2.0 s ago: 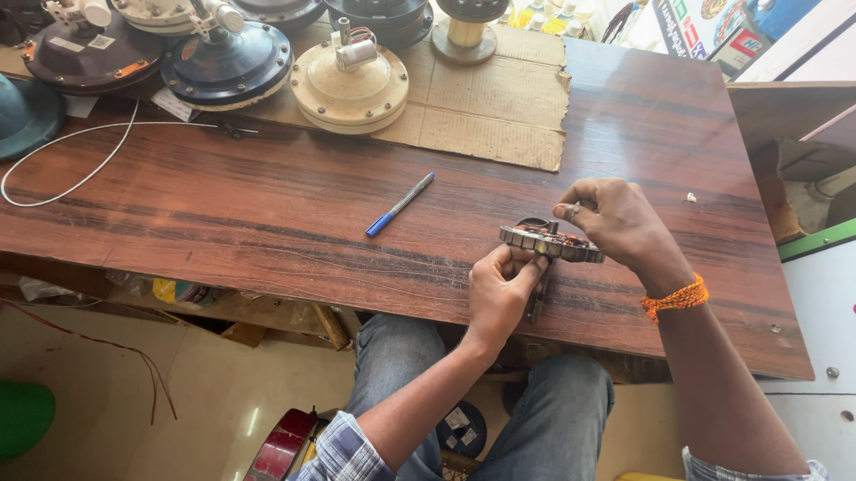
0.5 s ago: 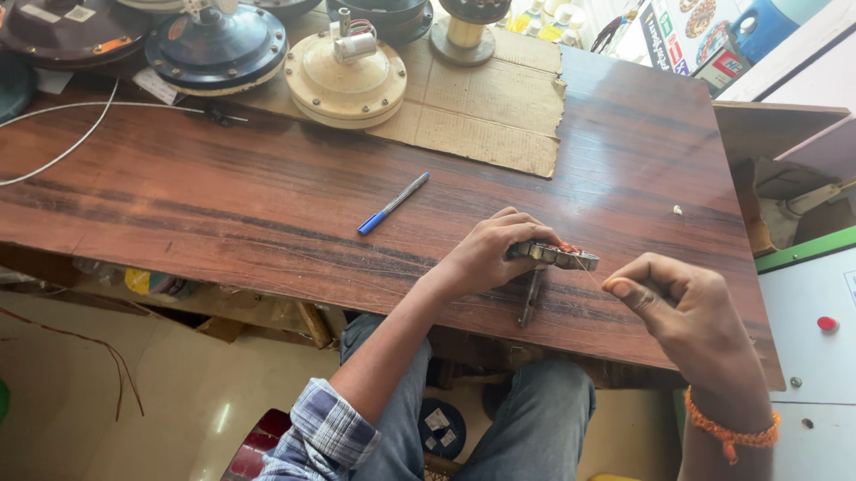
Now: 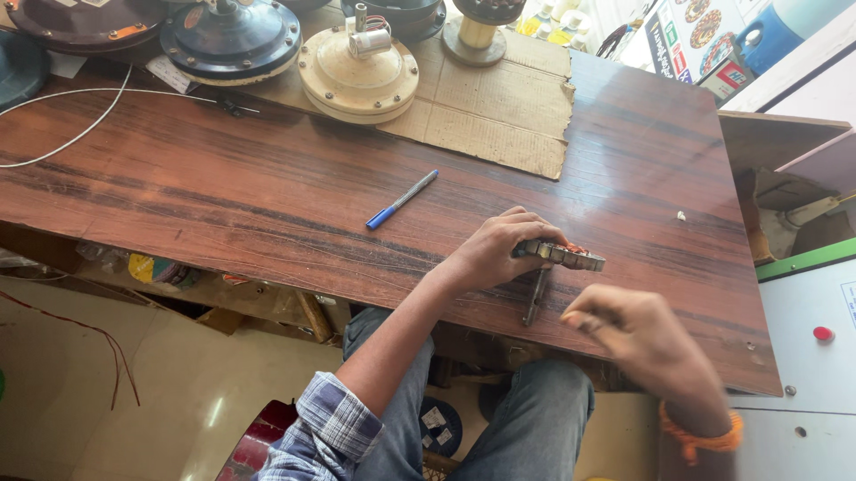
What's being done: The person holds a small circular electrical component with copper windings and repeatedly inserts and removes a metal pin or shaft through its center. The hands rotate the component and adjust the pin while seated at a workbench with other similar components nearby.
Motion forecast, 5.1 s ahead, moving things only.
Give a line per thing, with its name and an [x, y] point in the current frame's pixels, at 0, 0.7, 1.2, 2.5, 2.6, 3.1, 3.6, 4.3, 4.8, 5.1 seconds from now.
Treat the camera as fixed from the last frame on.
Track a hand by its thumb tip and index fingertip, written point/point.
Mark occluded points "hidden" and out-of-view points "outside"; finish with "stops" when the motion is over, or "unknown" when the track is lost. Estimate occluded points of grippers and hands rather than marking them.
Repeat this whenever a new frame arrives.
left hand: [546, 264]/[564, 239] [535, 295]/[558, 284] [539, 292]/[531, 282] [549, 266]/[572, 239] [552, 268]/[572, 240] [551, 265]/[574, 233] [534, 302]/[540, 293] [535, 274]/[531, 270] [559, 285]/[576, 253] [547, 264]/[577, 215]
right hand: [569, 320]/[567, 319] [544, 370]/[538, 361] [570, 245]/[576, 246] [660, 252]/[653, 258] [637, 275]/[629, 278] [534, 338]/[532, 330] [552, 375]/[550, 365] [566, 207]/[572, 207] [605, 213]/[610, 216] [637, 211]/[634, 215]

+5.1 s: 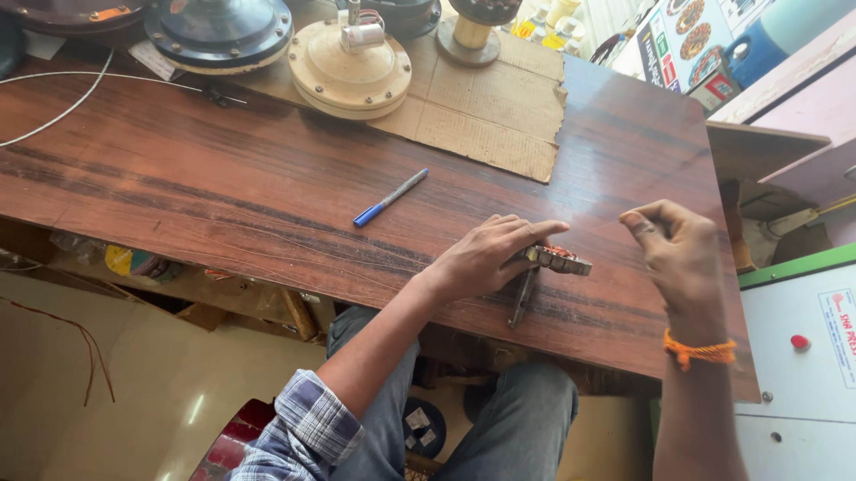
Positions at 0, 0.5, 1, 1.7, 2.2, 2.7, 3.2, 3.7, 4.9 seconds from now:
left hand: [535, 267]/[566, 219] [533, 266]/[560, 237] [531, 263]/[561, 244] [523, 261]/[551, 232] [514, 310]/[517, 300] [527, 278]/[527, 273] [542, 262]/[537, 261] [550, 282]/[578, 222] [521, 310]/[534, 294]
right hand: [625, 217]/[622, 221] [583, 290]/[579, 292] [531, 312]/[531, 305] [494, 344]/[485, 337] [524, 368]/[520, 357] [554, 223]/[549, 215] [580, 221]/[581, 216] [621, 225]/[620, 224] [530, 342]/[521, 334]

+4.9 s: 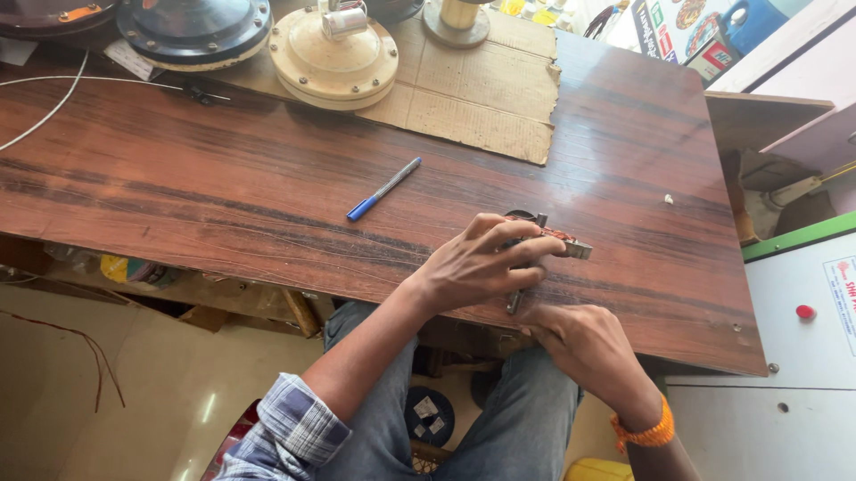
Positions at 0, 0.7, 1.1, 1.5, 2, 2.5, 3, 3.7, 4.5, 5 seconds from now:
copper-wound fan stator on metal shaft: [546, 239] [538, 234] [541, 235] [544, 242] [544, 245] [541, 245] [518, 232] stops
left hand: [523, 296]/[535, 279] [526, 255]/[521, 252] [530, 248]/[523, 243] [550, 252]/[575, 224] [539, 259]/[570, 229] [533, 257]/[566, 225] [405, 204]/[386, 142] [362, 230]/[369, 188] [394, 251]/[408, 217] [410, 252]/[439, 229]
right hand: [533, 328]/[524, 320] [555, 208]/[553, 203] [586, 206]/[585, 201] [638, 210]/[632, 210] [538, 306]/[533, 299] [524, 321]/[518, 310] [499, 310]/[496, 305] [504, 293]/[501, 287] [497, 307]/[492, 299] [500, 306]/[494, 301]

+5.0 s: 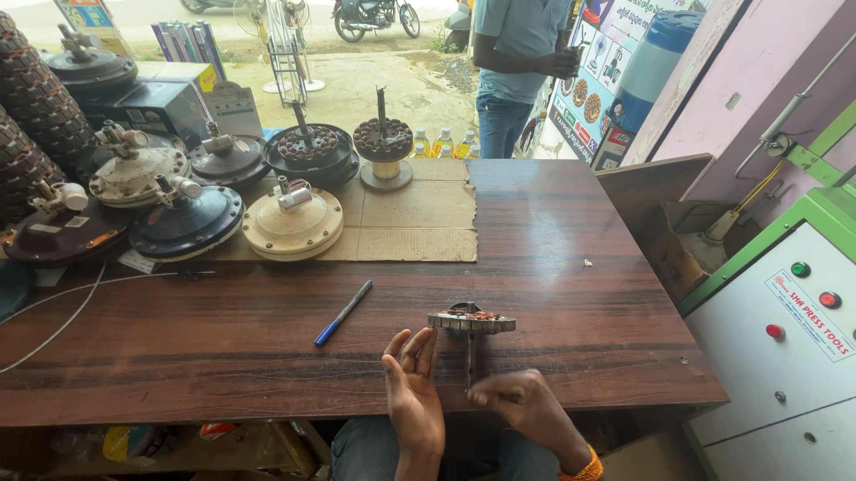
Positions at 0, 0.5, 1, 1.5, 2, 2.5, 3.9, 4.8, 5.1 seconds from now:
copper-wound fan stator on metal shaft: [471, 321] [470, 319] [473, 318] [480, 319] [485, 319] [489, 318] [493, 324] [485, 319] [479, 320]
left hand: [383, 363]/[407, 336] [464, 373]/[480, 350] [466, 371]/[475, 352] [491, 377]/[502, 362] [486, 348]/[487, 345] [479, 328]/[473, 328] [493, 335]/[502, 310] [488, 360]/[486, 357] [491, 353]/[485, 352]
right hand: [478, 395]/[472, 392] [471, 399]/[482, 400] [495, 389]/[497, 390] [548, 367]/[543, 360] [496, 306]/[496, 304] [528, 278]/[533, 278] [532, 349]/[529, 348] [513, 359]/[514, 350] [489, 315]/[489, 309]

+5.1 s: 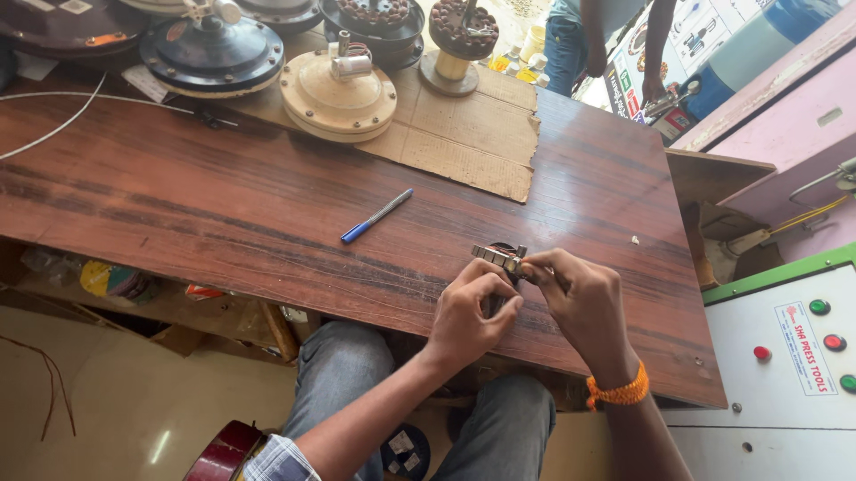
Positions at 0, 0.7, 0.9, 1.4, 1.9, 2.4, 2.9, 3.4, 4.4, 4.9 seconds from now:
left hand: [516, 302]/[509, 298] [523, 291]/[522, 262] [522, 284]/[541, 250] [520, 282]/[527, 256] [505, 325]/[532, 305] [501, 309]/[490, 301] [500, 293]/[493, 298] [517, 279]/[510, 267] [517, 286]/[544, 257] [508, 313]/[512, 304]
right hand: [528, 264]/[530, 257] [550, 242]/[552, 241] [564, 245]/[566, 249] [543, 303]/[545, 299] [521, 349]/[519, 341] [571, 309]/[576, 308] [534, 224]/[539, 224] [584, 229]/[589, 231] [504, 354]/[502, 349] [534, 372]/[529, 366]

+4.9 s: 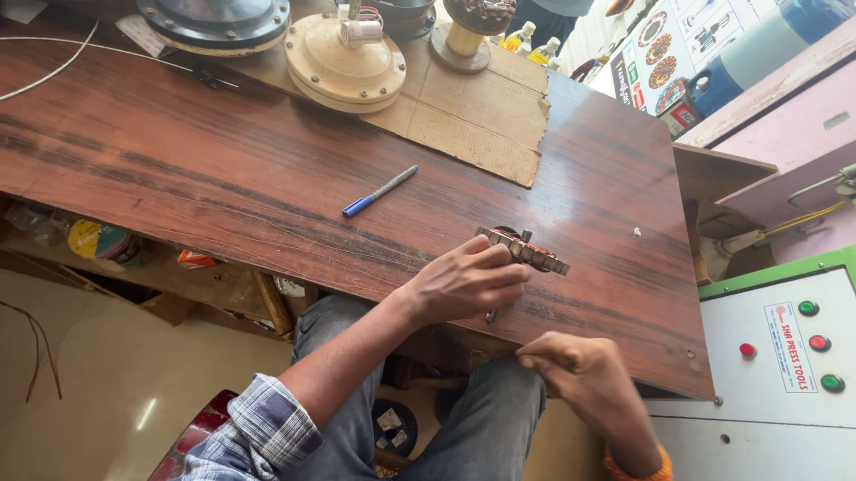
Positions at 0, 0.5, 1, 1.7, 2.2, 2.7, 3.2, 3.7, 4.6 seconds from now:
left hand: [506, 297]/[511, 288] [512, 281]/[506, 277] [517, 260]/[505, 263] [524, 271]/[550, 245] [521, 269]/[545, 248] [499, 298]/[515, 288] [510, 278]/[504, 278] [514, 274]/[509, 273] [525, 276]/[542, 251]
right hand: [529, 356]/[524, 350] [536, 223]/[538, 222] [566, 218]/[571, 218] [612, 259]/[610, 260] [511, 312]/[509, 306] [514, 340]/[517, 336] [529, 233]/[530, 231] [551, 226]/[555, 229] [570, 279]/[568, 279]

